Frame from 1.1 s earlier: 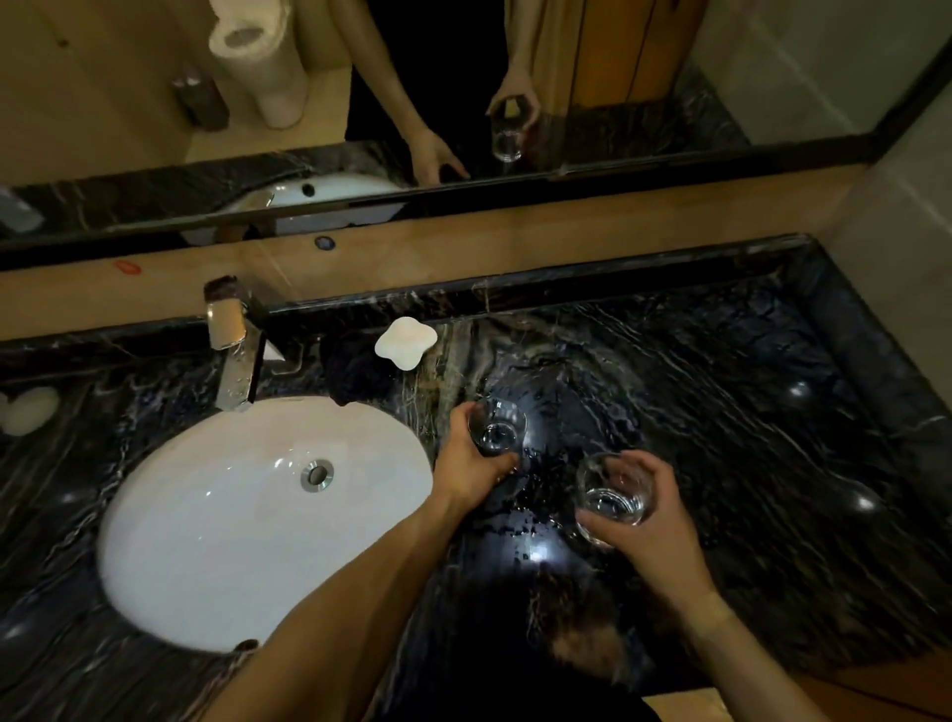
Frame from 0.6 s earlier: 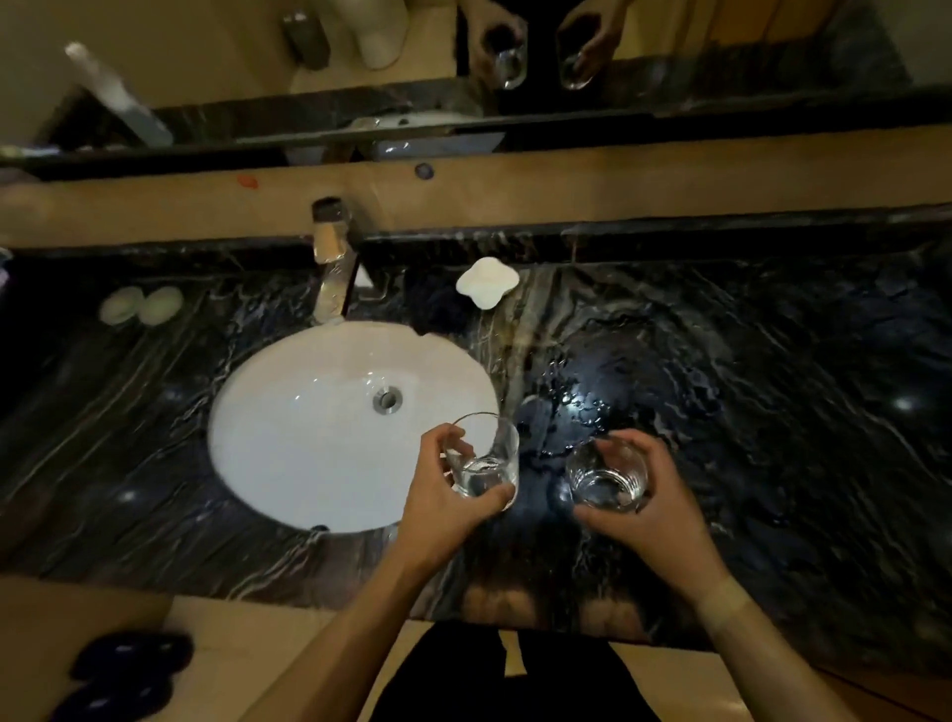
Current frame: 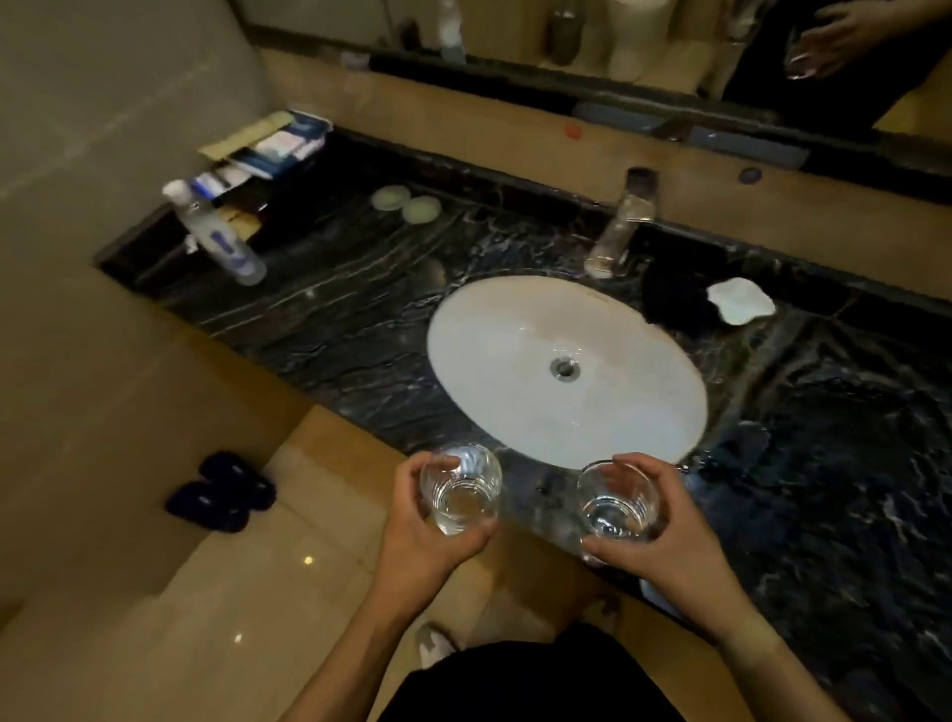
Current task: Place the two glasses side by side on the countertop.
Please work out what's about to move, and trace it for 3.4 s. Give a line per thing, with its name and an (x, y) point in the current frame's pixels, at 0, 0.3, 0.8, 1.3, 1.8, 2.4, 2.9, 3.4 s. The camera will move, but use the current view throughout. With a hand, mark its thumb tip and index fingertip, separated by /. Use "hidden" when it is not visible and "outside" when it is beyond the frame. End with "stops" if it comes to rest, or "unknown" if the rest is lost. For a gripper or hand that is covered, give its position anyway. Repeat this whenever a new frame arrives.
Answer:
clear drinking glass: (461, 488) (294, 534) (158, 515) (173, 354) (244, 254) (297, 191) (361, 167) (384, 163)
clear drinking glass: (616, 505) (423, 506) (262, 466) (270, 330) (312, 265) (321, 205) (395, 179) (412, 170)
left hand: (503, 531)/(452, 456) (333, 568)/(274, 506) (196, 538)/(140, 491) (203, 375)/(156, 335) (255, 281)/(240, 238) (306, 212)/(299, 170) (370, 183)/(357, 154) (395, 184)/(383, 150)
right hand: (586, 551)/(612, 465) (398, 563)/(418, 469) (251, 522)/(253, 431) (248, 370)/(271, 303) (288, 292)/(320, 242) (295, 214)/(339, 192) (371, 189)/(407, 167) (389, 179)/(424, 160)

